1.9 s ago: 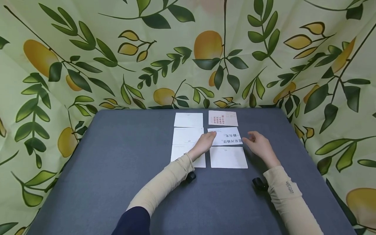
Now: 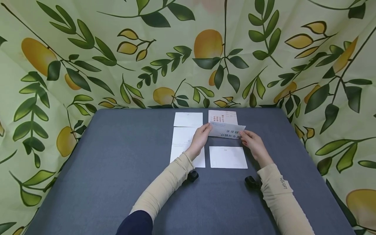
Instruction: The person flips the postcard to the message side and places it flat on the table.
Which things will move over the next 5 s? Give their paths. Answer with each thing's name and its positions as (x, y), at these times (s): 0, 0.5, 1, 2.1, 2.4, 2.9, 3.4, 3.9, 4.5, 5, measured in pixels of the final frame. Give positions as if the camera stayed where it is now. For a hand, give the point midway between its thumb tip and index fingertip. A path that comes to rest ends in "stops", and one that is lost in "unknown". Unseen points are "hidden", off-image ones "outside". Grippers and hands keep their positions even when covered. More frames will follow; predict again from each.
left hand: (212, 124) (212, 127) (212, 131) (214, 137) (214, 143) (212, 142) (213, 141) (214, 124) (206, 112) (204, 110)
right hand: (245, 131) (244, 130) (244, 132) (243, 137) (242, 139) (241, 139) (240, 139) (241, 130) (244, 117) (245, 119)

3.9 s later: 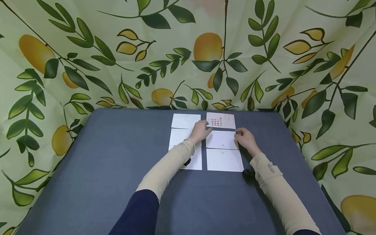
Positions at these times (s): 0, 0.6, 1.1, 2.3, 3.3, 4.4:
left hand: (212, 126) (204, 114) (203, 112) (208, 112) (208, 119) (210, 130)
right hand: (238, 133) (242, 120) (242, 122) (239, 117) (238, 120) (233, 127)

